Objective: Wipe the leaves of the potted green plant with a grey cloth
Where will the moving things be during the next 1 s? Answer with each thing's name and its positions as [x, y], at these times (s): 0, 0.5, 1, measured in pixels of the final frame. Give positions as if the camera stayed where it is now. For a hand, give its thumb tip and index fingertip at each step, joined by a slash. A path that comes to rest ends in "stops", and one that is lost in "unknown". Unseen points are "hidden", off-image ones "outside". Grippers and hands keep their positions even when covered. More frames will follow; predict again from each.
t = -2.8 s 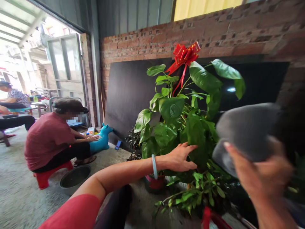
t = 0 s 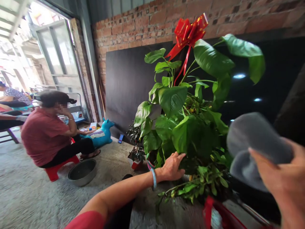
grey cloth: [255, 148] [212, 172] [176, 193]
left hand: [183, 173]/[185, 155] [168, 179]/[175, 165] [136, 190]/[140, 179]

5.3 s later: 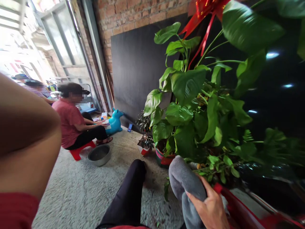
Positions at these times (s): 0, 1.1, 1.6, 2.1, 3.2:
grey cloth: [186, 188] [188, 193] [184, 190] [201, 135] [182, 167]
right hand: [191, 188]/[192, 174] [193, 195]/[193, 180] [190, 193]/[191, 178] [198, 141]/[207, 135] [182, 158]/[187, 158]

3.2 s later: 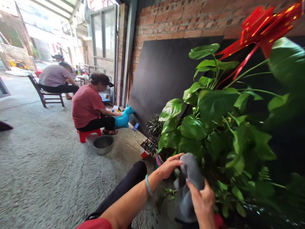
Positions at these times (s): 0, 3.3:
grey cloth: [189, 183] [177, 183]
left hand: [184, 164]/[186, 155] [172, 147]/[178, 149]
right hand: [192, 174]/[196, 175] [181, 174]/[184, 171]

